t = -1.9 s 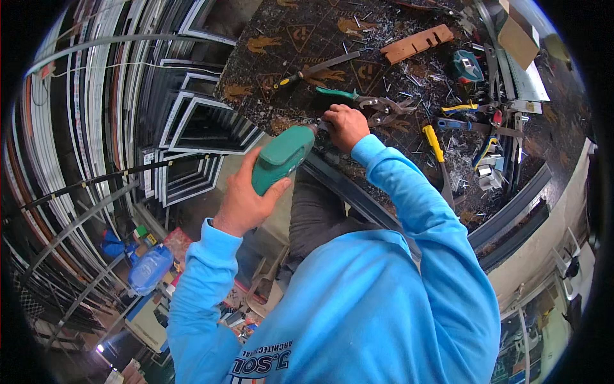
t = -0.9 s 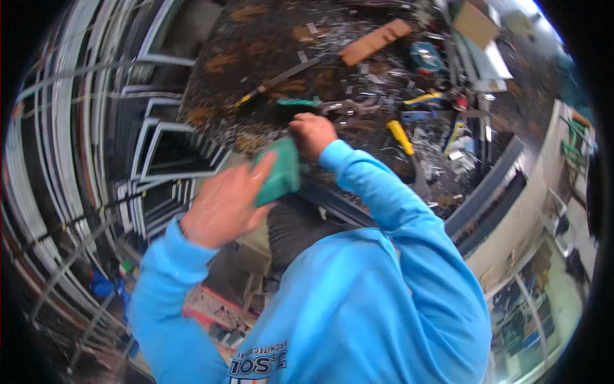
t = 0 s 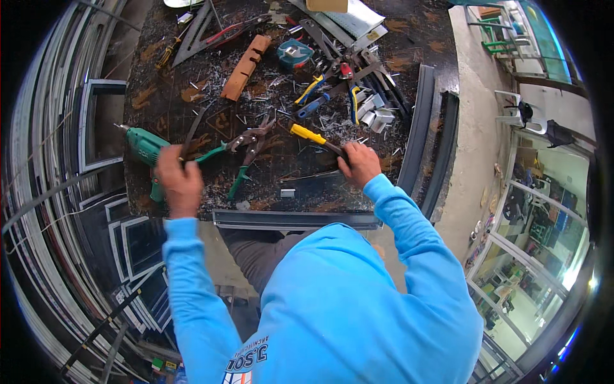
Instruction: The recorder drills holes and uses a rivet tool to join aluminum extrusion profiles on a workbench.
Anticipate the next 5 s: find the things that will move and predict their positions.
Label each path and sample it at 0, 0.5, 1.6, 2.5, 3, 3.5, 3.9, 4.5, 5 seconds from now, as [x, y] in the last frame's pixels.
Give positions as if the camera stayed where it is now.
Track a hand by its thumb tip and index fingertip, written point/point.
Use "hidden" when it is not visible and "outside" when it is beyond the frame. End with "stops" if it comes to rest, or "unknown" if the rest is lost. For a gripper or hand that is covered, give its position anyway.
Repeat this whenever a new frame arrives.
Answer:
green electric drill: [149, 149] [146, 162] stops
hand riveter with yellow handle: [331, 148] [274, 207] [256, 234] [255, 244] [250, 241] [203, 273] [213, 279] [219, 251] [219, 246]
dark gray aluminum profile: [293, 221] [293, 221] [293, 221] [293, 221] [293, 221] [293, 221] [276, 224] [282, 219] [284, 220]
small silver corner bracket: [288, 193] [288, 193] [288, 193] [288, 193] [264, 189] [239, 185] hidden hidden hidden
silver blind rivet: hidden hidden [281, 92] [221, 215] [221, 213] [199, 231] [208, 245] hidden hidden
blue and yellow pliers: [312, 89] [307, 87] [298, 63] stops
left hand: [191, 163]/[183, 147] [264, 219]/[261, 207] [250, 242]/[238, 227] [255, 249]/[245, 238] [249, 245]/[232, 234] [212, 263]/[204, 259] [223, 273]/[214, 273] [231, 252]/[217, 252] [232, 249]/[216, 243]
right hand: [340, 160]/[346, 149] [328, 105]/[312, 94] [277, 108]/[285, 111] [214, 201]/[222, 212] [218, 215]/[231, 218] [250, 183]/[248, 179] [217, 211]/[211, 213] [225, 207]/[217, 212] [230, 211]/[216, 216]

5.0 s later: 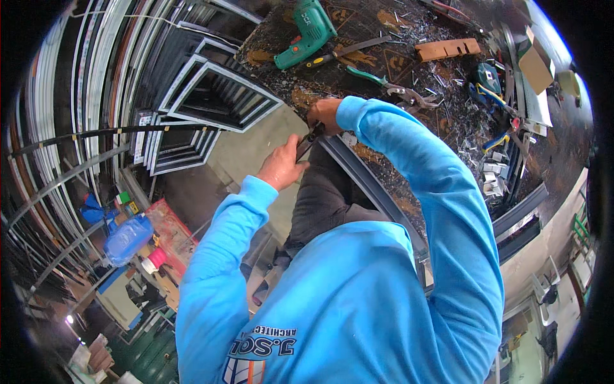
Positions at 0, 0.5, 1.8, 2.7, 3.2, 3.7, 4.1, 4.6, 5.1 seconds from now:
green electric drill: [312, 29] [312, 29] [312, 29] [312, 29] [312, 29] [312, 29] [313, 18] [241, 131] [284, 161]
hand riveter with yellow handle: [302, 147] [300, 144] [297, 144] [288, 150] [225, 175] [430, 145] [432, 159] [444, 137] [444, 137]
dark gray aluminum profile: [366, 182] [363, 183] [362, 184] [360, 181] [360, 180] [374, 172] [374, 172] [371, 182] [373, 189]
left hand: [306, 161]/[297, 142] [277, 162]/[283, 142] [261, 164]/[271, 140] [281, 174]/[275, 157] [211, 197]/[203, 187] [351, 96]/[345, 66] [318, 45]/[296, 8] [228, 166]/[235, 143] [277, 197]/[264, 155]
right hand: [331, 132]/[314, 124] [328, 138]/[313, 124] [325, 137]/[311, 124] [324, 133]/[309, 124] [317, 133]/[315, 128] [403, 138]/[413, 126] [422, 171]/[440, 156] [340, 138]/[315, 117] [335, 145]/[317, 117]

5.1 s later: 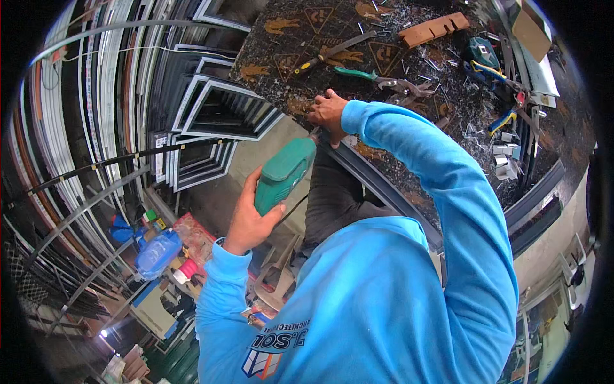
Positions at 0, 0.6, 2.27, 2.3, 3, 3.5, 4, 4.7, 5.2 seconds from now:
green electric drill: [285, 173] [288, 166] [303, 171] [304, 172] [320, 160] [213, 124] [289, 41] [293, 47] [293, 47]
hand riveter with yellow handle: [443, 123] [443, 123] [443, 123] [443, 123] [443, 123] [443, 123] [448, 159] [319, 143] [308, 160]
dark gray aluminum profile: [379, 187] [377, 184] [378, 186] [378, 186] [384, 193] [366, 181] [404, 204] stops
left hand: [283, 207]/[267, 169] [288, 199]/[269, 157] [308, 204]/[283, 166] [310, 206]/[284, 167] [305, 197]/[302, 148] [185, 178]/[209, 134] [289, 75]/[284, 43] [305, 158]/[307, 147] [292, 168]/[290, 157]
right hand: [340, 147]/[318, 121] [338, 148]/[317, 124] [340, 148]/[320, 124] [340, 148]/[320, 125] [336, 146]/[316, 122] [329, 139]/[322, 115] [428, 167]/[448, 152] [463, 189]/[467, 183] [483, 134]/[502, 127]

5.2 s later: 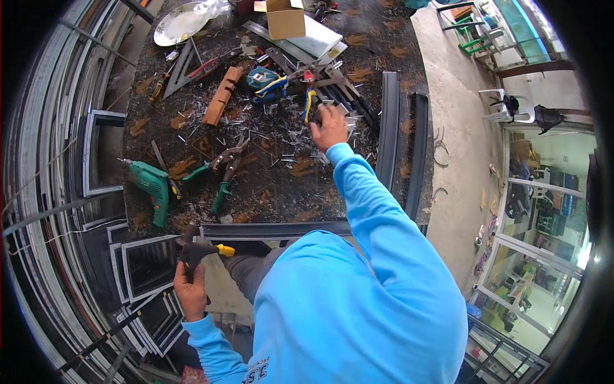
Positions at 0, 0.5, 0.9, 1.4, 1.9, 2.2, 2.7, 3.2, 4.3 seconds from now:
hand riveter with yellow handle: [200, 252] [205, 252] [211, 247] [226, 239] [236, 232] [240, 226] [238, 228] [232, 236] [194, 259]
dark gray aluminum profile: [276, 231] [276, 231] [276, 231] [276, 231] [276, 231] [276, 231] [276, 231] [276, 231] [221, 230]
silver blind rivet: hidden hidden hidden hidden [292, 142] [233, 171] [208, 200] [200, 210] hidden
left hand: [200, 266]/[196, 261] [202, 262]/[194, 253] [210, 255]/[199, 252] [227, 246]/[214, 239] [236, 238]/[224, 228] [242, 234]/[228, 231] [239, 238]/[228, 231] [232, 247]/[222, 239] [203, 255]/[190, 252]
right hand: [314, 126]/[321, 107] [353, 125]/[355, 120] [338, 126]/[345, 114] [315, 132]/[314, 124] [298, 144]/[293, 137] [243, 167]/[236, 164] [210, 186]/[209, 182] [202, 197]/[202, 194] [219, 233]/[219, 230]

